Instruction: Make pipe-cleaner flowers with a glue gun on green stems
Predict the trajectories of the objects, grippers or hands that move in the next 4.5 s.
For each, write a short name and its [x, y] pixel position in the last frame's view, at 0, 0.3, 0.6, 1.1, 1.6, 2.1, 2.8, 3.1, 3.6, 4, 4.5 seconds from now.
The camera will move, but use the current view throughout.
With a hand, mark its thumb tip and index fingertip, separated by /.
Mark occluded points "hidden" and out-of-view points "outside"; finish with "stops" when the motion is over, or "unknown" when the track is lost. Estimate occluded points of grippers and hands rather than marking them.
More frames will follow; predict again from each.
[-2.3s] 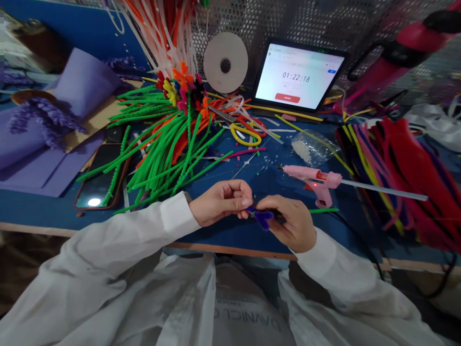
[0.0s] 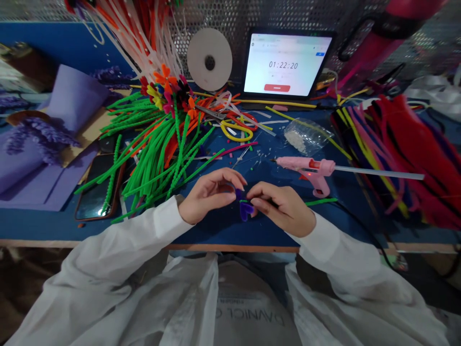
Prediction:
purple pipe-cleaner flower: [244, 205] [244, 207] [243, 197] [242, 191] [240, 193] [242, 203] [241, 207] [243, 208] [244, 211] stops
green pipe-cleaner stem: [313, 203] [322, 206] [319, 204] [315, 203] [316, 202] [312, 203] [306, 204] [306, 205] [304, 205] stops
left hand: [238, 198]/[241, 190] [240, 210]/[250, 204] [239, 202]/[244, 196] [241, 198]/[239, 191] [230, 189]/[239, 185] [242, 193]/[240, 195] [240, 199]/[238, 191] [240, 199]/[238, 191] [241, 204]/[239, 195] stops
right hand: [252, 201]/[249, 203] [251, 197]/[248, 205] [253, 202]/[249, 194] [253, 198]/[250, 195] [256, 196]/[250, 197] [250, 203]/[246, 193] [245, 208]/[242, 201] [248, 210]/[243, 202] [246, 213]/[243, 208] [248, 213]/[246, 212] [249, 212]/[247, 213]

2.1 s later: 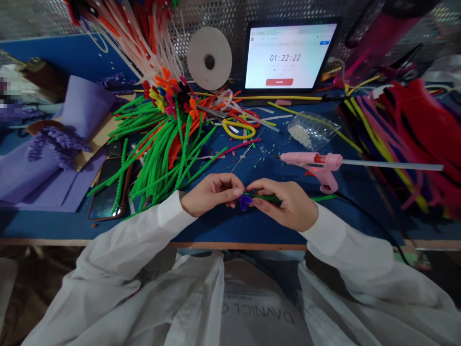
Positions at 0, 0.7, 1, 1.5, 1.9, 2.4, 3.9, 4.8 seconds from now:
purple pipe-cleaner flower: [245, 201] [243, 205] [245, 206] [247, 209] [248, 210] [248, 210] stops
green pipe-cleaner stem: [317, 199] [310, 200] [310, 201] stops
left hand: [244, 191]/[243, 194] [242, 197]/[240, 189] [241, 197]/[240, 189] [243, 201]/[241, 193] stops
right hand: [252, 201]/[248, 190] [247, 206]/[245, 199] [250, 207]/[246, 200] [248, 211]/[246, 206] [250, 211]/[249, 210] [251, 210]/[250, 211] [251, 215]/[246, 208] [256, 212]/[248, 208]

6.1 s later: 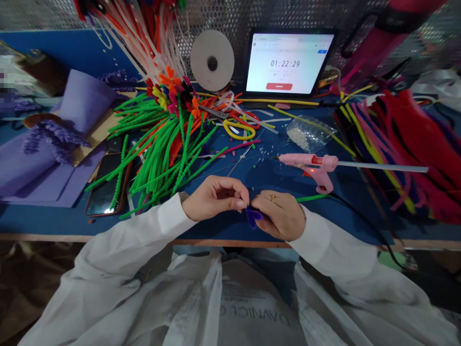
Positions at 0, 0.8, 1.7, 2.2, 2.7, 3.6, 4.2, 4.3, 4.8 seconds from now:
purple pipe-cleaner flower: [253, 215] [251, 217] [251, 214] [248, 208] [246, 209] [248, 205] [246, 212] [247, 213] [250, 221]
left hand: [250, 206]/[246, 205] [249, 208]/[247, 206] [249, 205]/[245, 202] [245, 199]/[243, 196] [243, 199]/[241, 196] [242, 193]/[247, 186] [250, 206]/[244, 201] [250, 208]/[244, 203] [251, 214]/[244, 210]
right hand: [253, 213]/[251, 214] [253, 215]/[251, 216] [254, 205]/[251, 211] [252, 213]/[249, 197] [253, 208]/[248, 201] [252, 207]/[253, 205] [248, 211]/[249, 210] [248, 212]/[250, 212] [250, 218]/[252, 221]

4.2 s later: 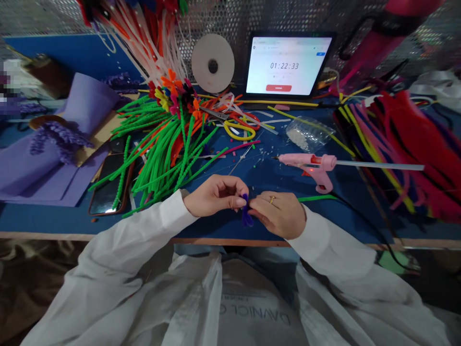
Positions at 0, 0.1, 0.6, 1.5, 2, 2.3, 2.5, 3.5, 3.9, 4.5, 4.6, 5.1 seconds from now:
purple pipe-cleaner flower: [246, 210] [247, 212] [250, 219] [252, 208] [251, 196] [260, 190] [255, 186] [243, 183] [247, 185] [249, 193] [249, 193] [246, 197]
green pipe-cleaner stem: [305, 199] [304, 199] [303, 199] [311, 198] [309, 197] [317, 198] [320, 199] [316, 206] [323, 207] [318, 202] [317, 201] [310, 199]
left hand: [250, 205]/[244, 200] [250, 206]/[244, 202] [251, 212]/[244, 208] [245, 193]/[246, 191] [251, 207]/[241, 191] [241, 189]/[238, 183] [242, 192]/[242, 184] [243, 193]/[236, 189] [246, 197]/[242, 193] [248, 200]/[246, 196] [250, 200]/[246, 195] [248, 194]/[241, 194]
right hand: [248, 209]/[249, 209] [248, 210]/[250, 211] [250, 216]/[252, 219] [254, 210]/[253, 209] [255, 198]/[247, 189] [263, 195]/[256, 194] [261, 195]/[254, 195] [254, 194]/[251, 198] [254, 199]/[250, 195] [255, 199]/[254, 196] [253, 201]/[252, 192] [250, 203]/[245, 194]

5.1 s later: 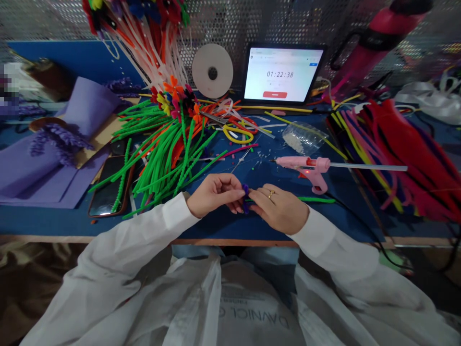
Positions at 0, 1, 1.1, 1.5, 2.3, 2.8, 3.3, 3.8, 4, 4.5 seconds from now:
purple pipe-cleaner flower: [246, 197] [247, 204] [247, 204] [246, 201] [240, 200] [242, 202] [243, 198] [246, 191] [244, 186] [242, 194]
green pipe-cleaner stem: [306, 199] [304, 197] [303, 199] [306, 201] [304, 200] [304, 201] [311, 203] [313, 209] [308, 204] [300, 198]
left hand: [247, 194]/[241, 194] [251, 203]/[240, 195] [251, 202]/[240, 195] [248, 202]/[247, 192] [245, 206]/[246, 205] [243, 207]/[247, 205] [248, 203]/[246, 196] [246, 201]/[248, 188] [243, 195]/[245, 184] [245, 195]/[243, 190]
right hand: [249, 203]/[245, 195] [257, 203]/[246, 205] [258, 202]/[245, 204] [248, 205]/[251, 199] [248, 206]/[248, 202] [252, 203]/[249, 205] [250, 204]/[251, 200] [254, 196]/[253, 195] [252, 192]/[251, 189] [246, 197]/[246, 194]

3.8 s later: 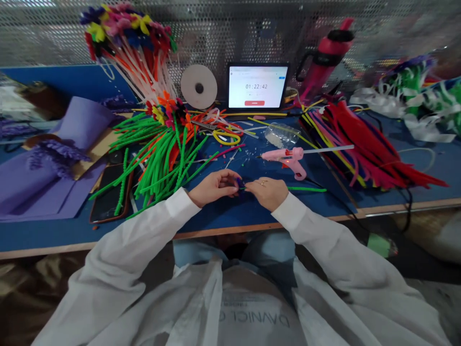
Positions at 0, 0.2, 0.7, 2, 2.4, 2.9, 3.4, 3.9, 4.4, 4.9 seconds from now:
purple pipe-cleaner flower: [238, 183] [236, 179] [235, 186] [239, 189] [236, 189] [240, 188] [236, 183] [231, 173] [236, 180] [244, 181]
green pipe-cleaner stem: [294, 189] [290, 187] [284, 182] [285, 180] [284, 180] [285, 181] [286, 179] [287, 180] [271, 181] [271, 181]
right hand: [246, 186]/[245, 187] [243, 184]/[243, 183] [239, 189]/[239, 187] [242, 186]/[238, 188] [242, 186]/[237, 188] [241, 185]/[239, 187] [242, 184]/[238, 184] [241, 188]/[239, 185] [247, 186]/[248, 175] [251, 177]/[249, 178]

